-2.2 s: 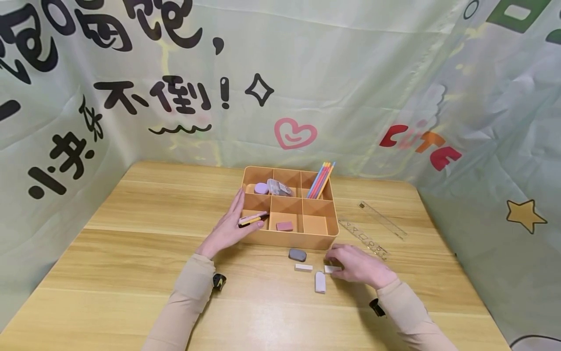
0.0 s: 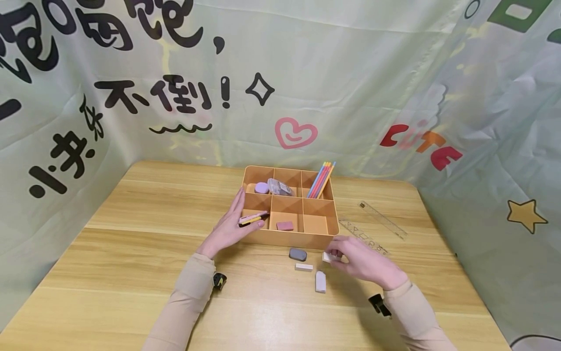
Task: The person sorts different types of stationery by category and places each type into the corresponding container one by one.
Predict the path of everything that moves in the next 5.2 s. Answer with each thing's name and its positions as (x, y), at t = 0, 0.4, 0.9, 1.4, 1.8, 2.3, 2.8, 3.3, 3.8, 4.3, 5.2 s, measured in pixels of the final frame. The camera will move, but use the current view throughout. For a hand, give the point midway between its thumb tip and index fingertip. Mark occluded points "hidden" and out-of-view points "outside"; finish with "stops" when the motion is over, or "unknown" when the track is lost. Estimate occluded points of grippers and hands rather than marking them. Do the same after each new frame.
small white eraser: (330, 257) (327, 249) (321, 231) (311, 217) (297, 210) (288, 209) (284, 213) (281, 218) stops
right hand: (334, 262) (332, 254) (325, 237) (313, 222) (300, 214) (293, 212) (289, 215) (286, 219) (287, 220) (286, 218) (324, 216)

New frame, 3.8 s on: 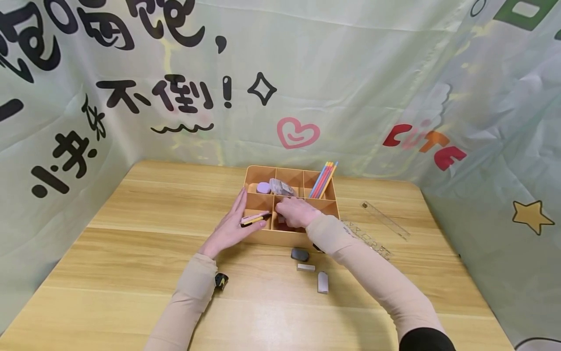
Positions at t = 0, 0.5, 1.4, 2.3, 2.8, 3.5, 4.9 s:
right hand: (289, 221) (288, 218) (326, 216) (332, 282) (330, 289) (325, 292) (328, 282)

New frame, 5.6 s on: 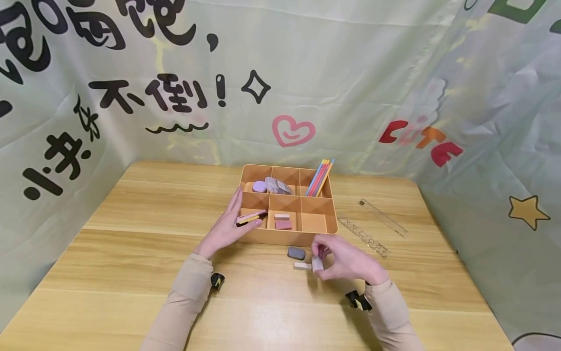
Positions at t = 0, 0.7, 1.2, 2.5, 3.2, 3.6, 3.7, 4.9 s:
wide pale gray eraser: (317, 264) (312, 251) (307, 236) (289, 213) (285, 213) (282, 222) stops
right hand: (321, 268) (315, 253) (311, 238) (291, 211) (286, 208) (303, 207) (313, 206) (337, 205)

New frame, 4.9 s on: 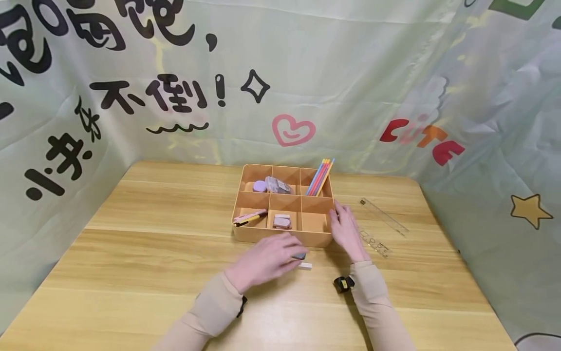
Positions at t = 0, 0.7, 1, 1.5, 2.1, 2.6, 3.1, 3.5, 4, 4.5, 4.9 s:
small white eraser: (304, 265) (309, 266) (309, 267) (306, 268) (305, 271) (302, 275) (297, 260) (289, 232) (289, 215) stops
left hand: (308, 258) (311, 282) (310, 280) (307, 276) (303, 280) (306, 277) (300, 261) (291, 233) (287, 215) (290, 216) (292, 218)

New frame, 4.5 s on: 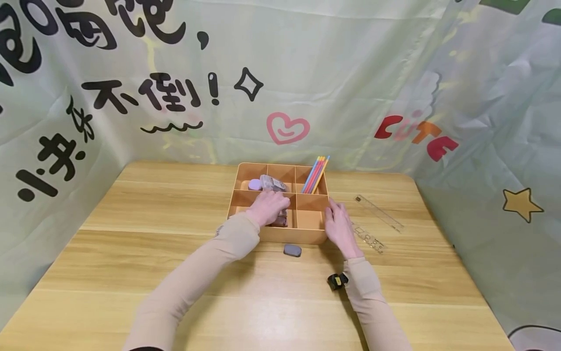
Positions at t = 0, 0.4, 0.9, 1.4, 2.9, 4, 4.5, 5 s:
dark gray eraser: (292, 251) (292, 251) (292, 251) (294, 251) (289, 255) (288, 257) (289, 248) (284, 220)
left hand: (286, 214) (287, 216) (300, 242) (300, 258) (289, 260) (292, 262) (293, 254) (289, 225)

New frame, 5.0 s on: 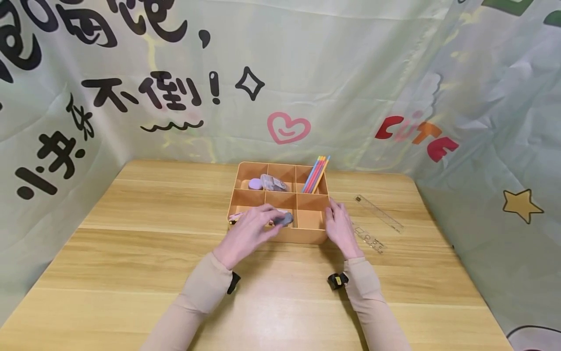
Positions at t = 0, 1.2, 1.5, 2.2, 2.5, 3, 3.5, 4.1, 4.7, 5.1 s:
left hand: (289, 224) (283, 212) (285, 211) (242, 196) (241, 195) (247, 202) stops
right hand: (334, 203) (333, 203) (333, 203) (333, 203) (333, 203) (333, 203) (332, 202) (344, 210) (370, 230) (380, 240)

